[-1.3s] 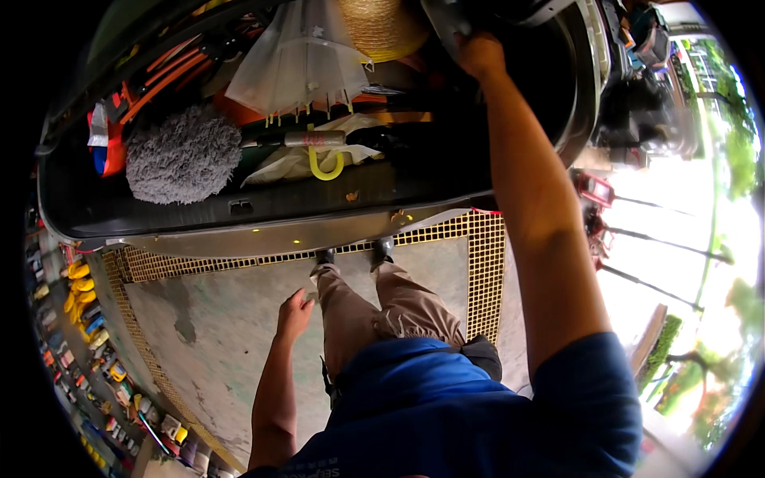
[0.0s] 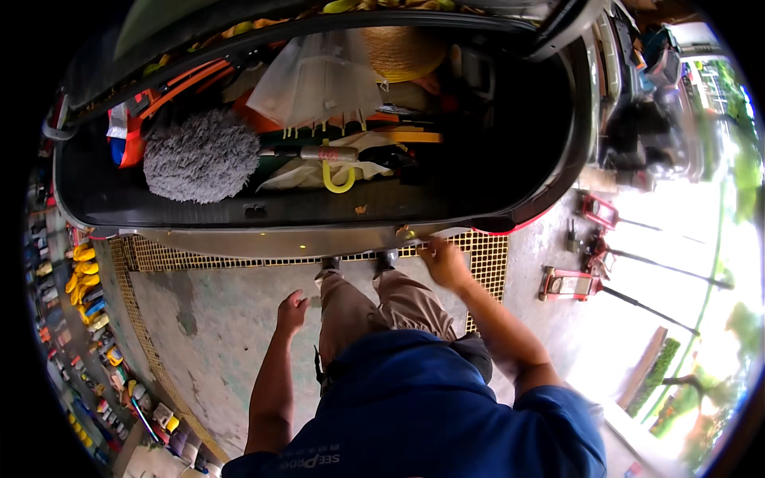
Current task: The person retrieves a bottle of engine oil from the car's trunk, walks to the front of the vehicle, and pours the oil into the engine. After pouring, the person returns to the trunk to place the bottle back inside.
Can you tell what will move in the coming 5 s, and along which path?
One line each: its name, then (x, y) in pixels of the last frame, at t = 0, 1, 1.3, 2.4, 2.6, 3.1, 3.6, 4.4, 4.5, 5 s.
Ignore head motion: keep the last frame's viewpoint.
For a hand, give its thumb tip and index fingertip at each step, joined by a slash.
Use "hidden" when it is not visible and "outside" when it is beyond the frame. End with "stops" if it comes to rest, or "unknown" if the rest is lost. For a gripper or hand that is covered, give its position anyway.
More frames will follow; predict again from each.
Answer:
left hand: (307, 301)/(301, 292) (331, 331)/(322, 321) (344, 294)/(340, 279) (234, 345)/(215, 321) (282, 352)/(269, 335) (303, 375)/(298, 371) (294, 353)/(285, 345) (300, 319)/(294, 313) (306, 322)/(302, 315) (275, 304)/(276, 305)
right hand: (420, 247)/(421, 236) (544, 193)/(562, 179) (542, 134)/(591, 127) (365, 155)/(362, 150) (369, 213)/(369, 201) (389, 221)/(386, 217) (410, 235)/(409, 229) unknown

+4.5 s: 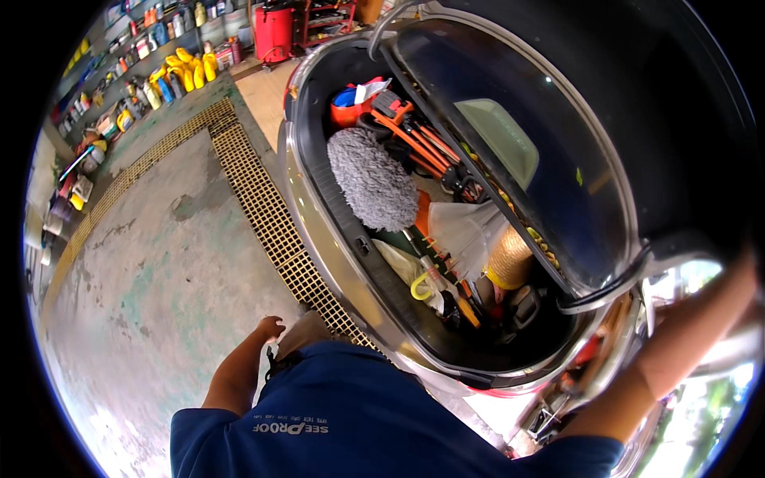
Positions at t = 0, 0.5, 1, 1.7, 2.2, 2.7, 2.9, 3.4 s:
silver car trunk lid: hidden hidden (691, 120) (689, 127) (634, 81) (454, 145) (465, 156) (558, 76)
left hand: (279, 330)/(280, 324) (272, 296)/(269, 298) (301, 193)/(295, 178) (236, 256)/(230, 254) (214, 311)/(211, 309) (196, 322)/(194, 320) (184, 302)/(182, 298) (188, 298)/(186, 290)

